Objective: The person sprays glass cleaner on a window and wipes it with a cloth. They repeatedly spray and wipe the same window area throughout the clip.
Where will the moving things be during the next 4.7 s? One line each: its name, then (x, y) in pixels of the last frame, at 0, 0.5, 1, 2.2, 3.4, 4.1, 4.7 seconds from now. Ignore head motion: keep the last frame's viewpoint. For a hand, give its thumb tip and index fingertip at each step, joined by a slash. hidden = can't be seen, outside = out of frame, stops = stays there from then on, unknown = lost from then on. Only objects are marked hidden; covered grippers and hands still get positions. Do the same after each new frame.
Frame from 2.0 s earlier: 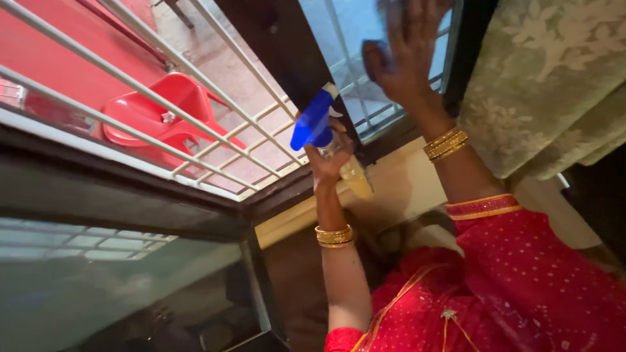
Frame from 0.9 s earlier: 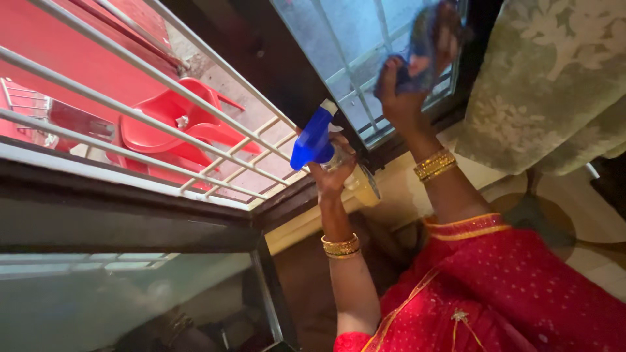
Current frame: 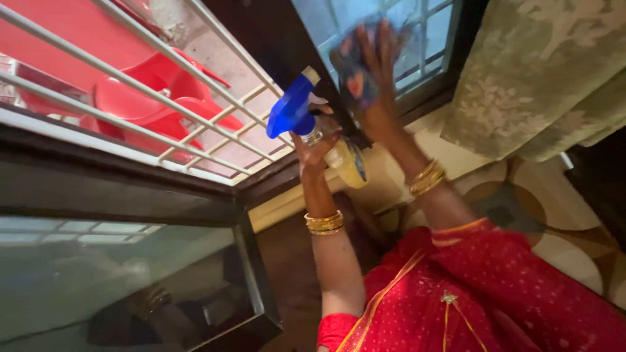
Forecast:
blue patterned cloth: (364, 59) (381, 85) (388, 67) (361, 53) (408, 114) (355, 45) (426, 46)
left hand: (335, 137)/(317, 107) (335, 139)/(317, 107) (334, 136)/(318, 107) (333, 136)/(311, 110) (340, 135)/(325, 113) (340, 136)/(321, 103) (348, 130)/(300, 88)
right hand: (342, 83)/(351, 43) (348, 105)/(363, 71) (359, 81)/(398, 46) (335, 79)/(325, 51) (407, 107)/(400, 91) (339, 83)/(328, 46) (407, 44)/(438, 13)

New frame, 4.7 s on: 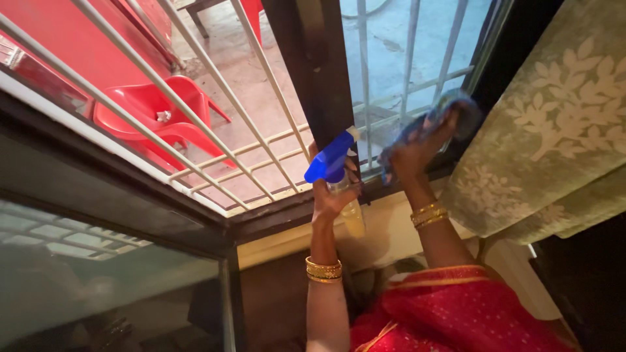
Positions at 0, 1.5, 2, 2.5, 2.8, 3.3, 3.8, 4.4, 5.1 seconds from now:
blue patterned cloth: (430, 129) (426, 151) (417, 77) (389, 148) (407, 144) (406, 79) (439, 117) (384, 129) (432, 119)
left hand: (359, 185)/(323, 140) (352, 188)/(313, 151) (326, 180)/(329, 160) (350, 183)/(324, 151) (350, 180)/(338, 156) (355, 185)/(338, 158) (353, 188)/(311, 146) (351, 188)/(327, 152) (352, 184)/(318, 146)
right hand: (415, 124)/(443, 106) (379, 102)/(397, 79) (341, 107)/(340, 87) (363, 167)/(360, 155) (386, 168)/(380, 153) (357, 105)/(378, 71) (410, 126)/(436, 101) (355, 142)/(353, 129) (409, 131)/(439, 110)

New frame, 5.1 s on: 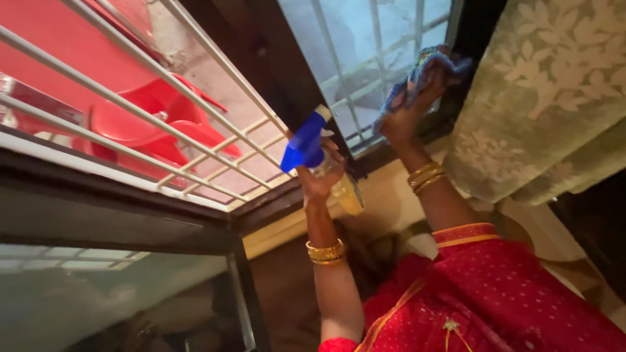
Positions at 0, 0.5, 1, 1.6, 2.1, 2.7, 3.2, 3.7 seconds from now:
spray bottle with blue trigger head: (327, 169) (326, 172) (328, 175) (323, 170) (330, 171) (325, 165) (322, 174) (313, 194)
blue patterned cloth: (423, 80) (389, 119) (378, 72) (405, 121) (433, 47) (413, 125) (402, 137) (362, 140)
left hand: (343, 165)/(301, 131) (343, 166)/(320, 137) (323, 160)/(317, 134) (342, 162)/(316, 134) (346, 163)/(304, 133) (345, 160)/(325, 138) (336, 167)/(325, 148) (319, 186)/(297, 148)
right hand: (399, 97)/(428, 70) (361, 134)/(376, 104) (337, 94)/(346, 67) (382, 99)/(393, 93) (408, 127)/(420, 123) (403, 126)/(418, 116) (381, 138)/(397, 125) (319, 164)/(328, 136)

